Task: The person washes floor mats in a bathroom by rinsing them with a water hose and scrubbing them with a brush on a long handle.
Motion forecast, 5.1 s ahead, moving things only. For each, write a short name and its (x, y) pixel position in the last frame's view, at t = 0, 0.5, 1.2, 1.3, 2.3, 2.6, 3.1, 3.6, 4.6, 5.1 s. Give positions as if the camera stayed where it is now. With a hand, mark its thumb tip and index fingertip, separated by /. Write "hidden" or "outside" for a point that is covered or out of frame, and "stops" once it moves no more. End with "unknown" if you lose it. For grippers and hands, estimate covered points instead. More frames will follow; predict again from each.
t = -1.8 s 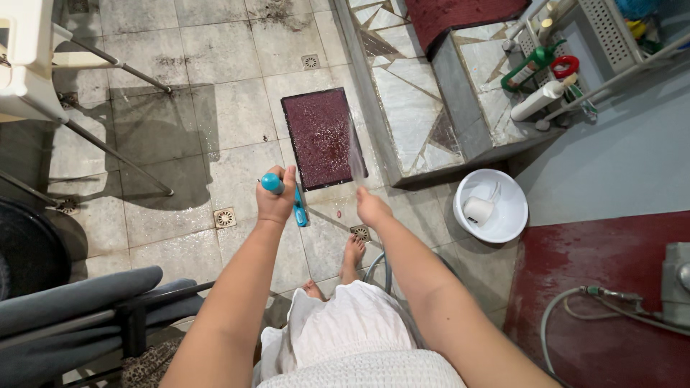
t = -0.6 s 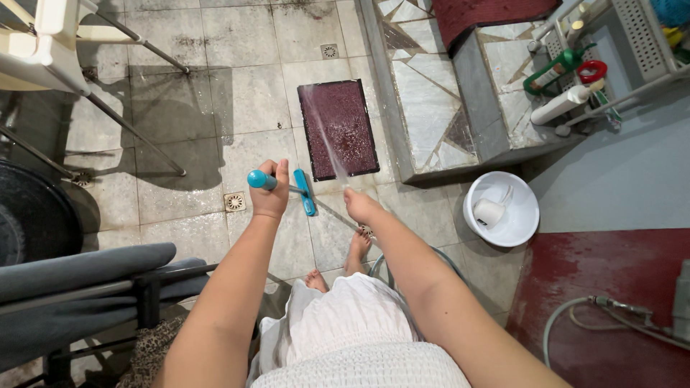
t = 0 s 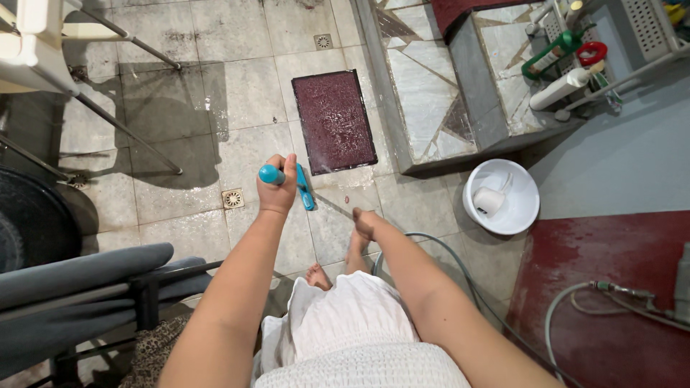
turquoise long-handled scrub brush: (291, 183) (299, 185) (319, 174) (331, 175) (330, 163) (325, 162) (324, 133) (325, 119) (281, 171) (288, 174)
grey-green water hose: (418, 235) (391, 244) (392, 231) (384, 226) (342, 220) (353, 211) (411, 244) (419, 247) (376, 246) (404, 256)
left hand: (294, 157)/(287, 174) (305, 156)/(298, 172) (342, 159)/(331, 170) (361, 166)/(350, 170) (356, 148)/(348, 135) (348, 151)/(350, 140) (344, 127)/(339, 120) (350, 95)/(341, 93) (282, 135)/(280, 150) (291, 139)/(288, 155)
right hand: (353, 221)/(354, 217) (382, 212)/(384, 211) (390, 164)/(389, 165) (380, 146)/(377, 147) (349, 109)/(351, 109) (377, 126)/(379, 126) (361, 143)/(359, 132) (382, 155)/(379, 146) (353, 199)/(352, 199) (367, 180)/(366, 176)

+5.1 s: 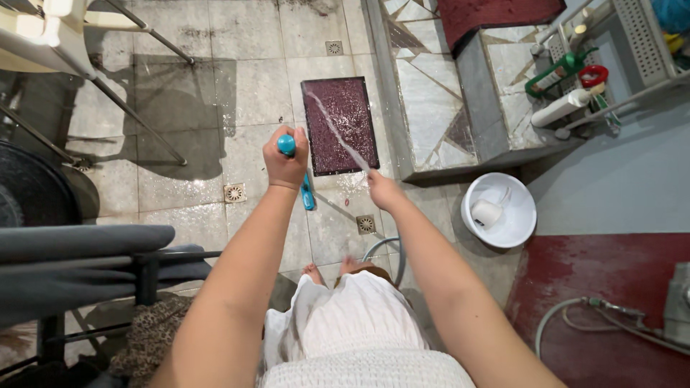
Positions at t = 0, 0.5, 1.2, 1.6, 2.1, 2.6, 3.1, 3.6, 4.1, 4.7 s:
turquoise long-handled scrub brush: (295, 164) (330, 182) (398, 199) (459, 219) (425, 199) (397, 204) (368, 228) (368, 236) (318, 242) (271, 254)
grey-green water hose: (401, 257) (384, 252) (398, 252) (412, 248) (404, 251) (433, 252) (421, 257) (422, 261) (422, 266) (395, 295)
left hand: (301, 130)/(297, 145) (341, 154)/(333, 165) (420, 181)/(406, 194) (475, 206)/(463, 212) (449, 187)/(437, 189) (422, 197)/(415, 191) (392, 209)/(383, 217) (395, 222)/(384, 224) (339, 222)/(330, 221) (270, 221)/(264, 226)
right hand: (370, 180)/(369, 176) (404, 235)/(404, 233) (430, 252)/(432, 248) (445, 261)/(448, 258) (431, 251)/(434, 248) (402, 257)/(402, 251) (388, 279)/(387, 278) (375, 289)/(375, 288) (353, 278)/(352, 277) (348, 262)/(346, 249)

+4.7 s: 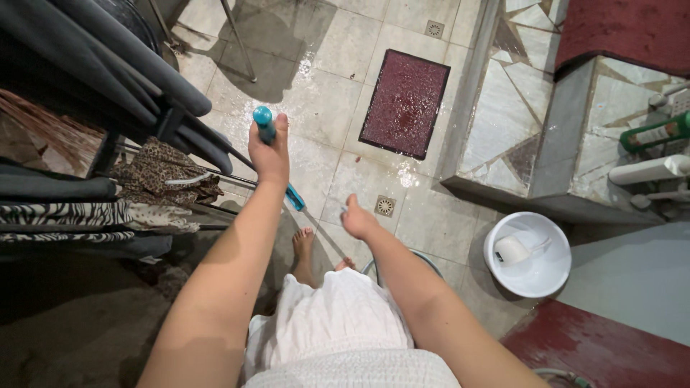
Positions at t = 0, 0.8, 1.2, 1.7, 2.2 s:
grey-green water hose: (373, 264) (378, 254) (376, 253) stops
left hand: (284, 118)/(278, 122) (290, 130)/(284, 135) (282, 134)/(275, 142) (279, 136)/(274, 145) (279, 139)/(273, 147)
right hand: (345, 213)/(350, 203) (376, 200)/(375, 197) (368, 197)/(366, 195) (350, 175)/(349, 172) (359, 191)/(359, 189)

